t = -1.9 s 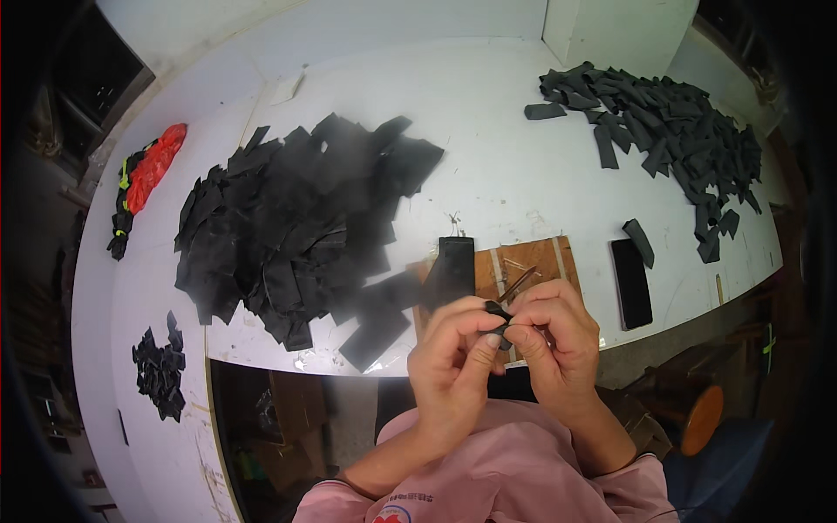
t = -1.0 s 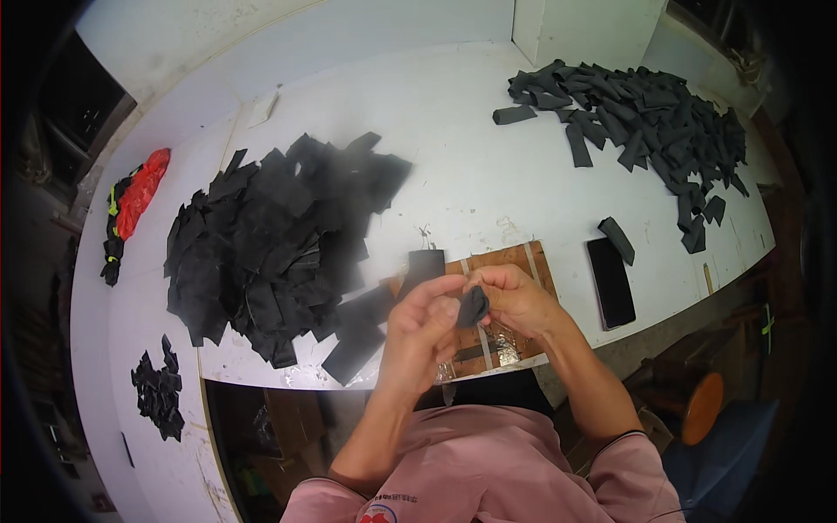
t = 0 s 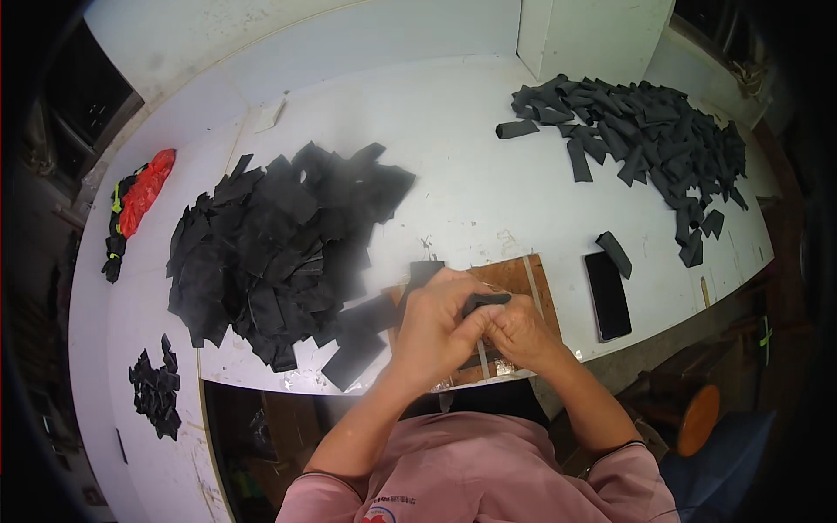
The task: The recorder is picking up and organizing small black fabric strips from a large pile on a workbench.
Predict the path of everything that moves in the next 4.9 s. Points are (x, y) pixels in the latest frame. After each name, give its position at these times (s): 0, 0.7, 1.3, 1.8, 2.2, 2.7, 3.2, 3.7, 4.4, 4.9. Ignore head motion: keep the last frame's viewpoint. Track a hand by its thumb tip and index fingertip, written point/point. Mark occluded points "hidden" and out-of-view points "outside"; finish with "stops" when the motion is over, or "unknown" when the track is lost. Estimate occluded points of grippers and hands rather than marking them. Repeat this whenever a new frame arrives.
black fabric strip: (484, 302) (547, 168) (541, 180) stops
black fabric strip: (426, 273) (426, 297) (418, 324) (429, 353) (441, 344) (424, 332) (428, 335) (428, 354) (457, 354) (463, 311)
left hand: (491, 317)/(494, 299) (423, 276)/(410, 256) (385, 327)/(384, 321) (407, 370)/(399, 362) (439, 362)/(431, 360) (429, 367)/(427, 367) (414, 360)/(411, 354) (419, 364)/(418, 346) (444, 348)/(445, 329) (425, 298)/(452, 272)
right hand: (484, 324)/(478, 317) (515, 232)/(518, 261) (444, 360)/(437, 346) (432, 354)/(440, 356) (440, 358)/(448, 350) (438, 365)/(439, 351) (446, 366)/(439, 361) (439, 355)/(441, 366) (474, 343)/(483, 349) (479, 280)/(481, 309)

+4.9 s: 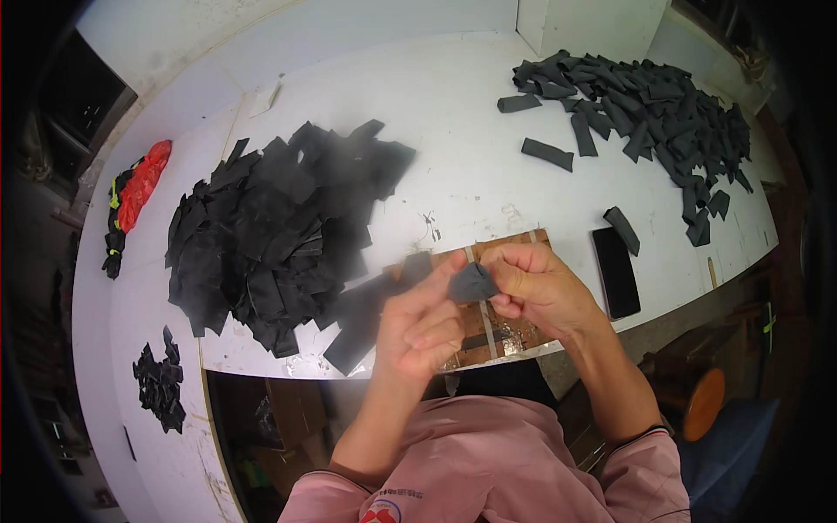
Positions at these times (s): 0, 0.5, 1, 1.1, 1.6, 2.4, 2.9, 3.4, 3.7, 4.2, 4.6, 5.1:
black fabric strip: (472, 284) (473, 278) (454, 279) (454, 281) (490, 291) (492, 279) (499, 280) (461, 285) (466, 288) (581, 131) hidden hidden
black fabric strip: (416, 269) (416, 269) (416, 269) (416, 269) (416, 269) (416, 269) (416, 269) (420, 272) (422, 273) (426, 276) (424, 276) (415, 327)
left hand: (433, 270)/(460, 242) (436, 283)/(456, 251) (430, 274)/(450, 234) (433, 278)/(451, 240) (468, 287)/(467, 267) (507, 295)/(507, 286) (514, 292)/(509, 283) (423, 275)/(439, 262) (435, 278)/(444, 264) (422, 264)/(408, 248) (398, 275)/(389, 280) (394, 323)/(403, 324)
right hand: (489, 250)/(492, 281) (479, 251)/(484, 277) (467, 247)/(480, 276) (463, 252)/(477, 280) (483, 266)/(486, 271) (491, 296)/(498, 297) (488, 299)/(485, 292) (470, 300)/(493, 298) (470, 305)/(489, 302) (526, 195)/(522, 218) (450, 345)/(450, 344) (449, 343)/(442, 331)

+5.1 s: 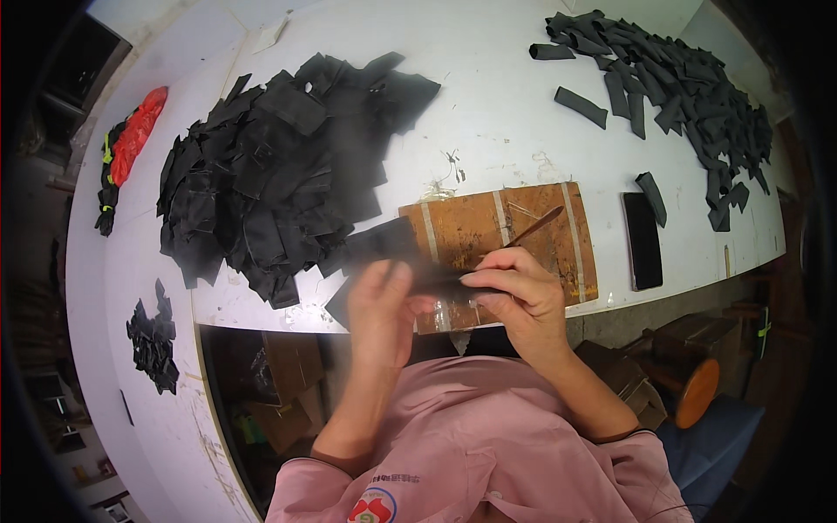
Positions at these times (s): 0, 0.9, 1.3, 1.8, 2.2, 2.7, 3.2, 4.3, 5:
black fabric strip: (438, 278) (460, 286) (464, 296) (443, 285) (459, 281) (452, 270) (482, 267) (557, 293) (522, 253)
left hand: (412, 273)/(422, 275) (455, 310)/(438, 301) (455, 298)/(451, 298) (466, 318)/(461, 319) (450, 306)/(444, 308) (450, 295)/(444, 284) (458, 288)/(450, 261) (523, 287)/(539, 241) (501, 241)/(509, 214)
right hand: (475, 299)/(468, 285) (470, 296)/(482, 294) (486, 303)/(490, 300) (466, 324)/(471, 301) (462, 315)/(469, 289) (482, 295)/(484, 290) (482, 300)/(485, 299) (587, 266)/(583, 272) (527, 226)/(528, 244)

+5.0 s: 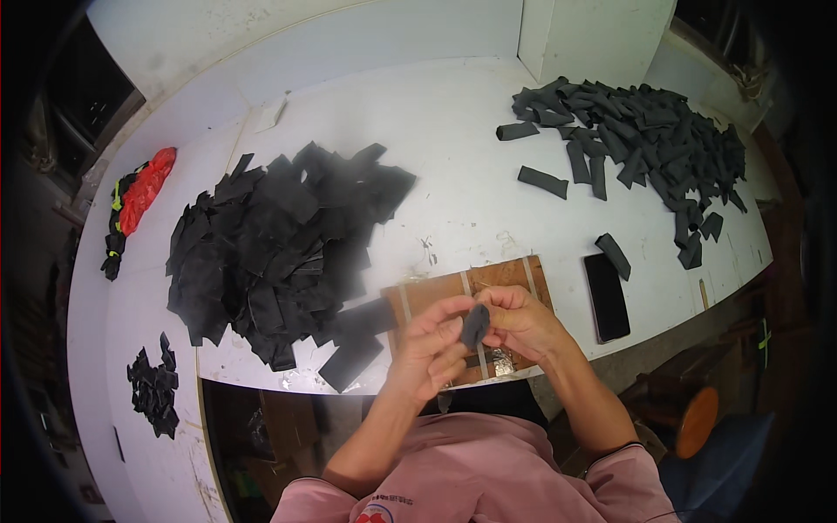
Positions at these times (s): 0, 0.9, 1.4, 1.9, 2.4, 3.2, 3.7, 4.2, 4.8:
black fabric strip: (475, 326) (485, 311) (472, 311) (451, 325) hidden hidden hidden hidden hidden
black fabric strip: (349, 361) (349, 361) (349, 361) (349, 361) (364, 350) (430, 324) (434, 321) (401, 353) (405, 352)
left hand: (456, 317)/(465, 294) (490, 318)/(492, 308) (479, 317)/(482, 294) (426, 313)/(432, 305) (352, 337)/(342, 326) (383, 350)/(384, 334) (409, 368)/(406, 358) (414, 371)/(410, 366) (404, 360)/(401, 347)
right hand: (479, 304)/(481, 318) (480, 320)/(481, 322) (476, 324)/(473, 306) (467, 335)/(486, 332) (554, 224)/(526, 244) (415, 344)/(409, 339) (424, 330)/(418, 338) (421, 371)/(424, 357) (424, 363)/(428, 371)

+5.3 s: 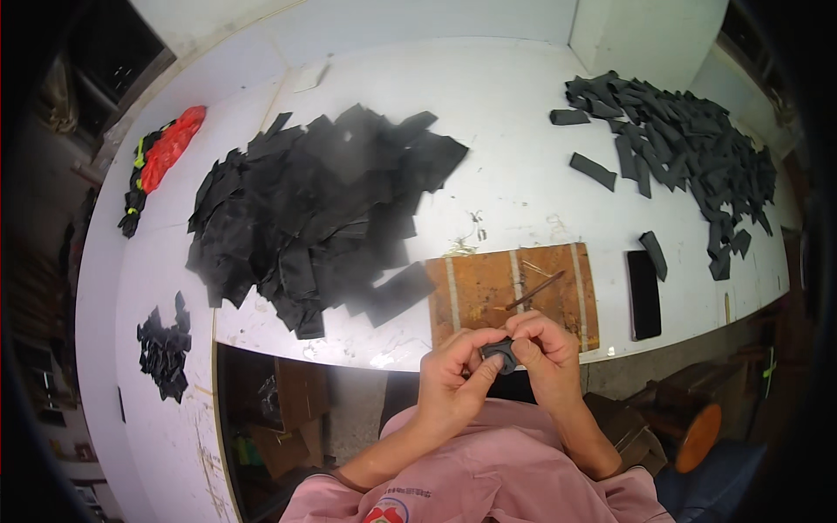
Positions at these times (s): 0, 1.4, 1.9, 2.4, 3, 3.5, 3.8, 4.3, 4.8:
black fabric strip: (498, 354) (534, 295) (514, 289) (543, 291) (513, 275) hidden hidden hidden hidden
black fabric strip: (398, 294) (398, 294) (398, 294) (398, 294) (410, 289) (420, 284) (476, 341) (480, 369) (486, 325)
left hand: (501, 369)/(509, 343) (532, 304)/(535, 275) (528, 298)/(526, 267) (547, 289)/(551, 269) (453, 265)/(460, 259) (404, 296)/(397, 292) (462, 359)/(454, 342) (461, 362)/(465, 356) (464, 339)/(460, 337)
right hand: (517, 342)/(518, 347) (536, 296)/(551, 284) (519, 310)/(533, 304) (528, 306)/(534, 295) (537, 311)/(549, 302) (486, 342)/(487, 337) (483, 339)/(488, 338) (496, 365)/(497, 351) (486, 345)/(488, 334)

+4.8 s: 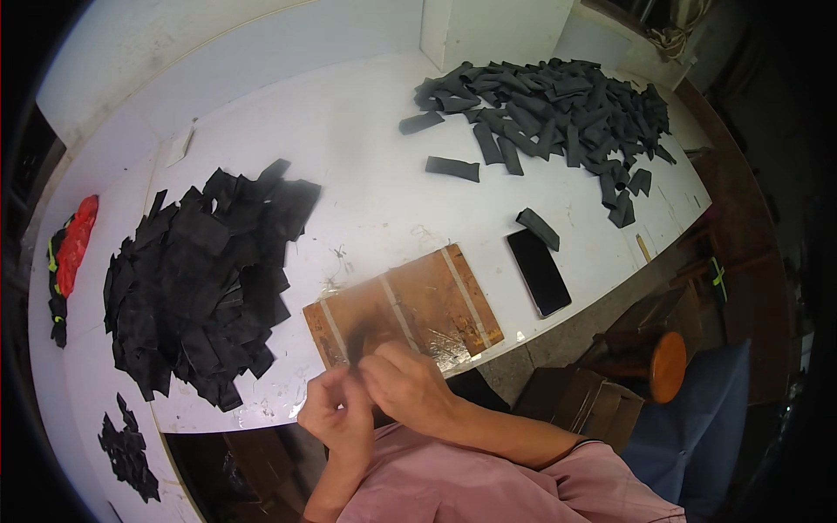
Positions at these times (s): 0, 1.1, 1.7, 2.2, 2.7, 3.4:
black fabric strip: (357, 360) (391, 370) (374, 315) (356, 330) (290, 314) hidden
left hand: (351, 374)/(346, 374) (374, 374)/(365, 349) (343, 323)/(366, 276) (357, 336)/(349, 300) (289, 311)/(306, 301) (370, 294)/(363, 298)
right hand: (374, 375)/(369, 365) (405, 361)/(404, 361) (388, 295)/(397, 316) (372, 310)/(374, 323) (356, 336)/(372, 318) (347, 320)/(356, 317)

